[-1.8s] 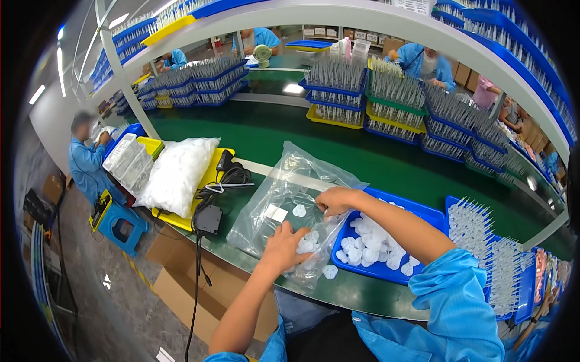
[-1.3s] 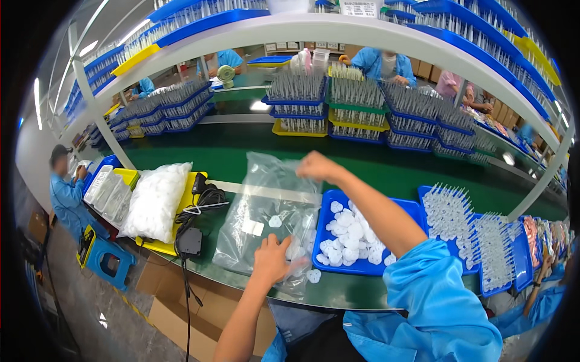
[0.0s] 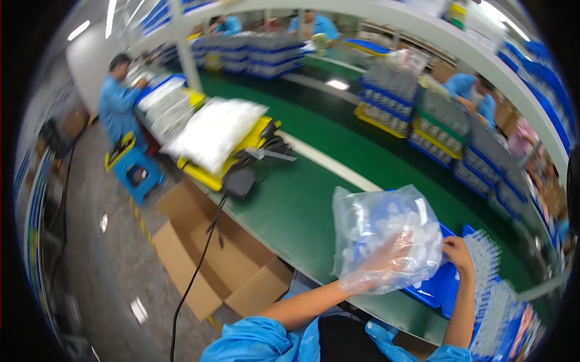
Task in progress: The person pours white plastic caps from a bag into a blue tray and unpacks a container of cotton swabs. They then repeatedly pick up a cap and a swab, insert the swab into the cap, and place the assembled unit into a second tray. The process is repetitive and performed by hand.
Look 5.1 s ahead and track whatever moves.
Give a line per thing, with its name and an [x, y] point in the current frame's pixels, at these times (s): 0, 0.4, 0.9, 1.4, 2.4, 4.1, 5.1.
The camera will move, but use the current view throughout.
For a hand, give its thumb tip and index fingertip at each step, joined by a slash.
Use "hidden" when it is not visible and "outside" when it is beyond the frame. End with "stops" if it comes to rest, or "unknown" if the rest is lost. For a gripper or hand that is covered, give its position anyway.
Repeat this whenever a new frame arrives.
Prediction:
clear plastic bag: [388, 240] [404, 224] [415, 222] [429, 216] [404, 97] [235, 261] [235, 261]
left hand: [403, 269]/[411, 247] [386, 268]/[389, 242] [391, 273]/[390, 248] [390, 269]/[386, 256] [366, 118]/[368, 113] [325, 248]/[326, 215] [401, 206]/[404, 192]
right hand: [443, 247]/[442, 248] [483, 207]/[483, 206] [493, 210]/[491, 205] [506, 202]/[504, 199] [495, 64]/[485, 59] [323, 227]/[325, 230] [418, 230]/[422, 222]

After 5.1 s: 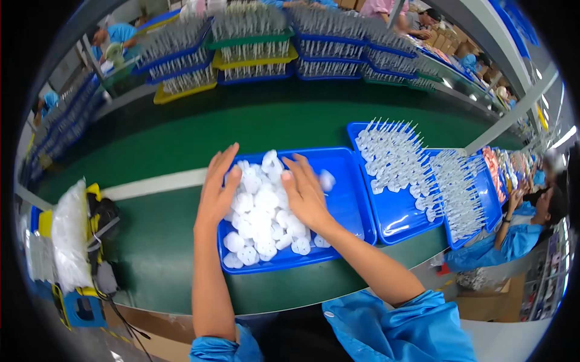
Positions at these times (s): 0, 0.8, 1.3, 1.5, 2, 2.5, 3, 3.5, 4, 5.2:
clear plastic swab container: hidden hidden hidden hidden hidden [43, 251] hidden [209, 159] [320, 186] [330, 193]
clear container lid with label: hidden hidden hidden hidden hidden [36, 251] hidden [199, 151] [338, 179] [343, 191]
single white swab: hidden hidden [313, 196] [309, 197] [317, 198] hidden hidden hidden [365, 256] hidden
left hand: [239, 170]/[235, 148] [288, 252]/[268, 211] [259, 233]/[226, 195] [232, 250]/[207, 223] [65, 294]/[64, 290] unknown
right hand: [282, 177]/[285, 160] [281, 136]/[278, 126] [319, 163]/[318, 146] [317, 215]/[321, 198] [338, 199]/[335, 187] [407, 200]/[403, 193] [387, 229]/[380, 224] [298, 277]/[279, 260] [340, 171]/[313, 171] [323, 226]/[313, 225]

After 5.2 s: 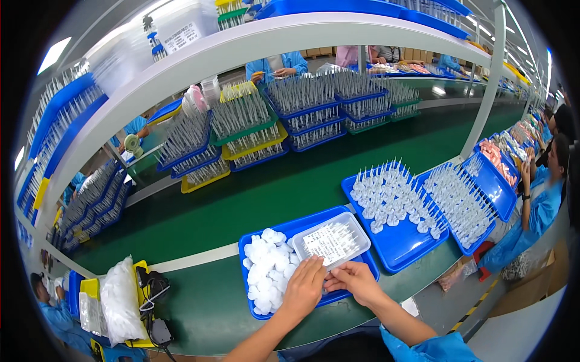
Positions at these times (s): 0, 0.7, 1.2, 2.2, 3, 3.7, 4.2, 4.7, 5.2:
clear plastic swab container: [331, 243] [331, 242] [330, 244] [328, 244] [328, 244] [329, 250] [330, 246] [317, 228] [319, 228]
clear container lid with label: [331, 241] [330, 242] [311, 192] [471, 256] outside hidden hidden hidden hidden
left hand: [321, 276]/[323, 269] [321, 275]/[319, 270] [285, 181]/[285, 179] [351, 327]/[354, 321] outside [293, 254]/[291, 249] [296, 241]/[299, 247] [288, 227]/[286, 230] [290, 223]/[290, 226]
right hand: [335, 270]/[328, 271] [330, 268]/[323, 270] [326, 273]/[323, 278] [469, 265]/[467, 261] [358, 336]/[339, 323] [359, 236]/[359, 234] [328, 258]/[311, 246] [311, 238]/[298, 223] [311, 235]/[304, 225]

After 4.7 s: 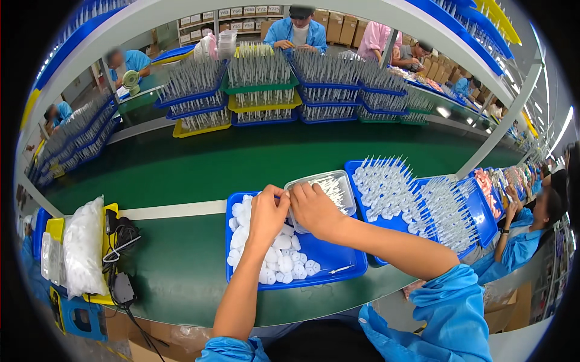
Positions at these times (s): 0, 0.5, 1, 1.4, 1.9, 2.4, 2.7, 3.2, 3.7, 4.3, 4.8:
clear plastic swab container: [321, 201] [322, 201] [324, 200] [332, 197] [350, 195] [350, 195] [350, 195] [350, 195] [350, 195] [326, 184] [324, 188]
large bundle of white swabs: hidden hidden [315, 207] [310, 230] [332, 184] [332, 198] [338, 213] [330, 256] [327, 255] [334, 253] [334, 253]
left hand: [286, 193]/[282, 196] [289, 191]/[286, 194] [281, 192]/[282, 198] [290, 198]/[287, 202] [274, 180]/[276, 177] [330, 222]/[336, 229] [279, 230]/[279, 222] [322, 237]/[320, 231] [318, 246]/[317, 239] [294, 208]/[287, 209] [296, 213]/[288, 217]
right hand: [306, 211]/[297, 192] [306, 208]/[301, 196] [314, 198]/[307, 181] [319, 231]/[308, 214] [322, 179]/[316, 165] [327, 184]/[324, 175] [341, 227]/[334, 203] [341, 253]/[345, 235] [334, 234]/[336, 230] [326, 208]/[335, 205] [328, 203]/[332, 203]

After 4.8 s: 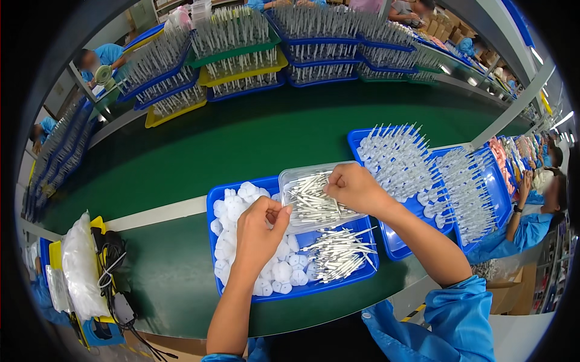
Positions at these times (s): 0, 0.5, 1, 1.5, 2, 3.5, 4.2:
clear plastic swab container: [319, 196] [322, 198] [320, 200] [314, 203] [317, 201] [385, 177] [346, 210]
left hand: [289, 209]/[280, 213] [286, 206]/[278, 210] [286, 204]/[279, 209] [285, 203]/[278, 208] [284, 203]/[278, 209] [305, 199]/[304, 171] [293, 168]/[291, 163]
right hand: [328, 190]/[334, 188] [314, 195]/[311, 191] [303, 199]/[303, 194] [316, 187]/[305, 177] [314, 211]/[309, 202] [363, 178]/[352, 173] [341, 172]/[335, 162]

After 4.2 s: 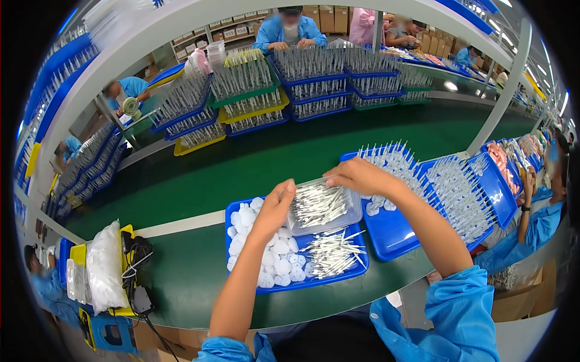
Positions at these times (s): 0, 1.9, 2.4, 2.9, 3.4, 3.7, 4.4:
white plastic cap: hidden hidden hidden [234, 228] [236, 223] [236, 226] [262, 232]
small bunch of white swabs: hidden hidden hidden hidden hidden [318, 201] [376, 228]
left hand: [291, 183]/[293, 182] [204, 217]/[205, 220] [209, 218]/[215, 230] [245, 231]/[239, 222] [234, 227]/[232, 216] [234, 230]/[231, 224] [258, 233]/[261, 226]

